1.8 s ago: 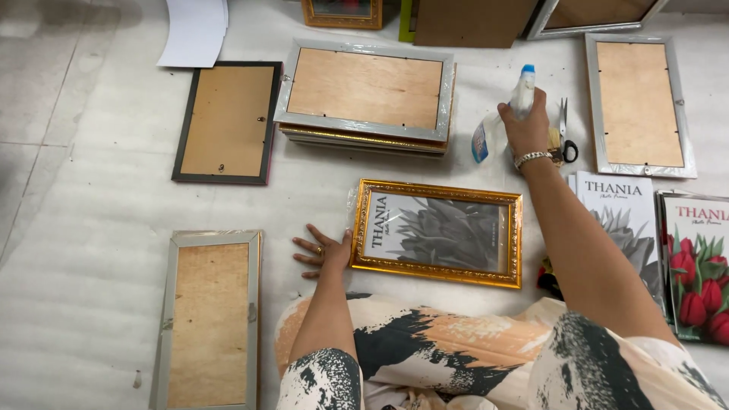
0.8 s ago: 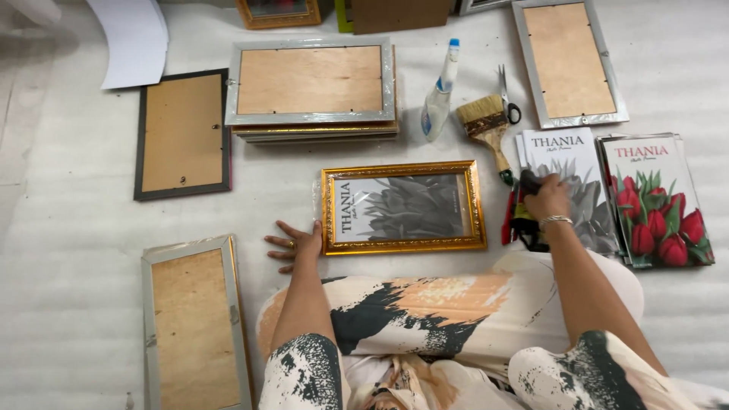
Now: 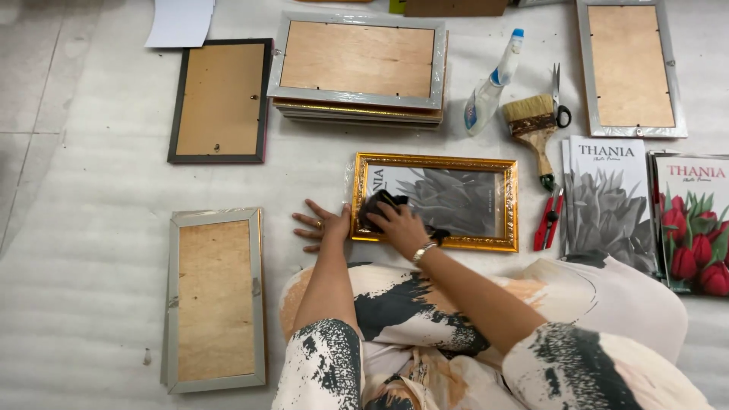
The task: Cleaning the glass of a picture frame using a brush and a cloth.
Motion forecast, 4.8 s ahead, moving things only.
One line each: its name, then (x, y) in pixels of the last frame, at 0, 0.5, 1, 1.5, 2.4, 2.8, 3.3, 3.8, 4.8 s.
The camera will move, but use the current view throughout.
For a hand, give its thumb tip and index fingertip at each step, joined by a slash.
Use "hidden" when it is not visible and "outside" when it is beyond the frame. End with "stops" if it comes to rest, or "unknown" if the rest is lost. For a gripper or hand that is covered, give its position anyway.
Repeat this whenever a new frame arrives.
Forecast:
dark cleaning cloth: (379, 210) (470, 221) (411, 200) (399, 191) (389, 169) (452, 172) (404, 167) (488, 194) (469, 207)
right hand: (383, 230)/(371, 214) (466, 234)/(457, 218) (422, 222)/(403, 202) (398, 217)/(390, 194) (384, 195)/(383, 169) (457, 198)/(445, 174) (392, 198)/(395, 171) (486, 219)/(478, 193) (471, 224)/(460, 209)

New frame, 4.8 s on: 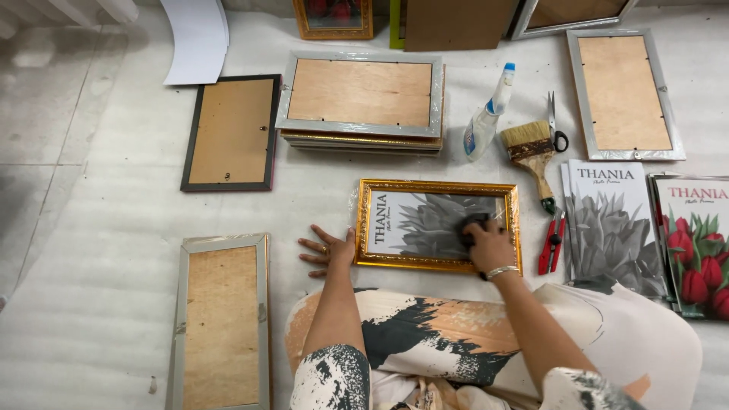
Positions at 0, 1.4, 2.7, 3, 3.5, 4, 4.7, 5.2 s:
dark cleaning cloth: (474, 229) (403, 243) (484, 251) (375, 242) (487, 247) (370, 231) (445, 228) (427, 216)
right hand: (477, 247)/(467, 231) (421, 257)/(407, 248) (498, 262)/(478, 254) (393, 258)/(377, 244) (497, 252)/(478, 244) (383, 249)/(370, 233) (452, 245)/(442, 230) (444, 231)/(427, 217)

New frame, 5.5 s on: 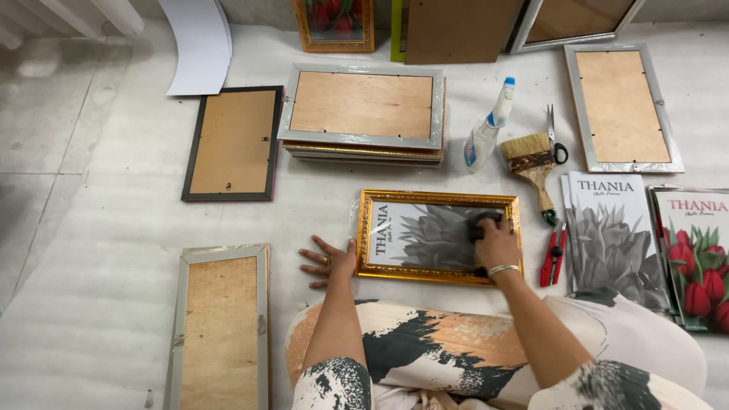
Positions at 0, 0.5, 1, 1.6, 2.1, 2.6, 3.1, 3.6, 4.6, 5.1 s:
dark cleaning cloth: (483, 225) (394, 216) (451, 214) (394, 202) (497, 213) (378, 220) (466, 226) (409, 236) (433, 254) (410, 260)
right hand: (483, 243)/(479, 225) (408, 231)/(394, 218) (451, 235)/(449, 213) (409, 220)/(393, 204) (491, 228)/(494, 212) (395, 238)/(378, 220) (461, 245)/(462, 225) (428, 254)/(411, 238) (453, 266)/(433, 253) (423, 274)/(408, 259)

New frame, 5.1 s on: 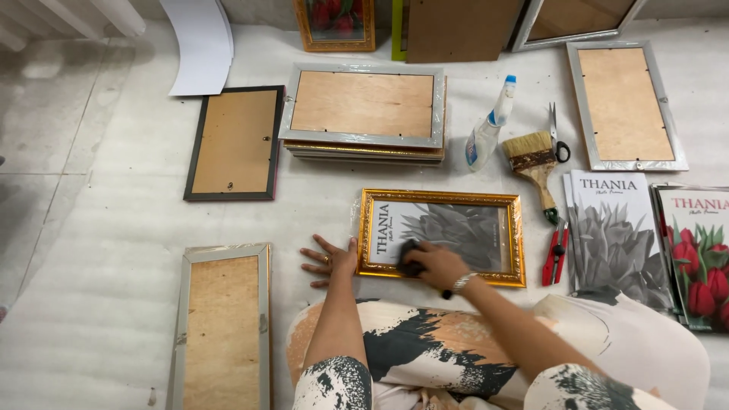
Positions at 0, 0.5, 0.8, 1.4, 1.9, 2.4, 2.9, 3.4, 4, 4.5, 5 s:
dark cleaning cloth: (411, 259) (432, 260) (489, 260) (379, 250) (483, 252) (374, 243) (478, 243) (378, 232) (430, 233) (428, 218) (426, 211)
right hand: (424, 273)/(409, 258) (447, 269)/(430, 258) (502, 269)/(484, 257) (398, 264)/(380, 252) (497, 258)/(477, 251) (393, 257)/(377, 244) (489, 254)/(476, 241) (395, 249)/(378, 233) (441, 247)/(430, 232) (439, 235)/(428, 214) (426, 231)/(424, 209)

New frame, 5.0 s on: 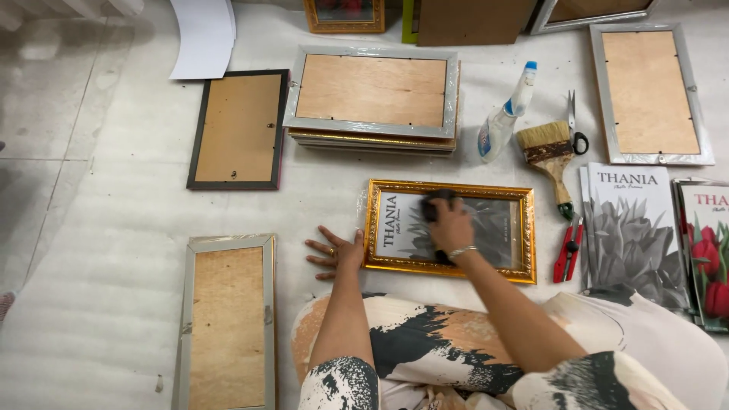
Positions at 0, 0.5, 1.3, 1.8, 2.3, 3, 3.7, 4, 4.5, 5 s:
dark cleaning cloth: (436, 205) (420, 198) (391, 207) (498, 233) (381, 232) (436, 244) (504, 252) (400, 240) (512, 217) (380, 197)
right hand: (436, 225)/(434, 203) (430, 217)/(417, 196) (392, 228)/(391, 205) (507, 247)/(494, 228) (391, 252)/(380, 233) (445, 259)/(431, 245) (519, 259)/(500, 250) (417, 252)/(400, 240) (503, 236)/(505, 215) (385, 217)/(378, 196)

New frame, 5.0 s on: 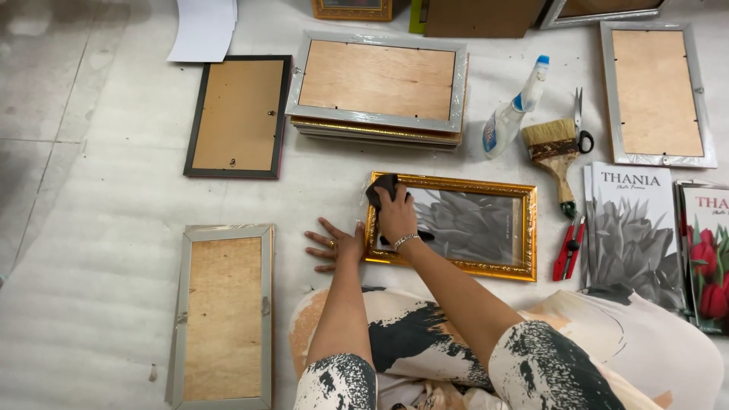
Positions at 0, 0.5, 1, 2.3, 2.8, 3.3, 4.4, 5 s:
dark cleaning cloth: (383, 190) (519, 191) (508, 249) (444, 233) (405, 245) (385, 237) (401, 182) (437, 188)
right hand: (387, 211)/(380, 189) (512, 214)/(513, 193) (513, 261)/(510, 241) (460, 240)/(440, 230) (423, 258)/(404, 247) (404, 248)/(387, 238) (409, 200)/(396, 187) (447, 206)/(433, 189)

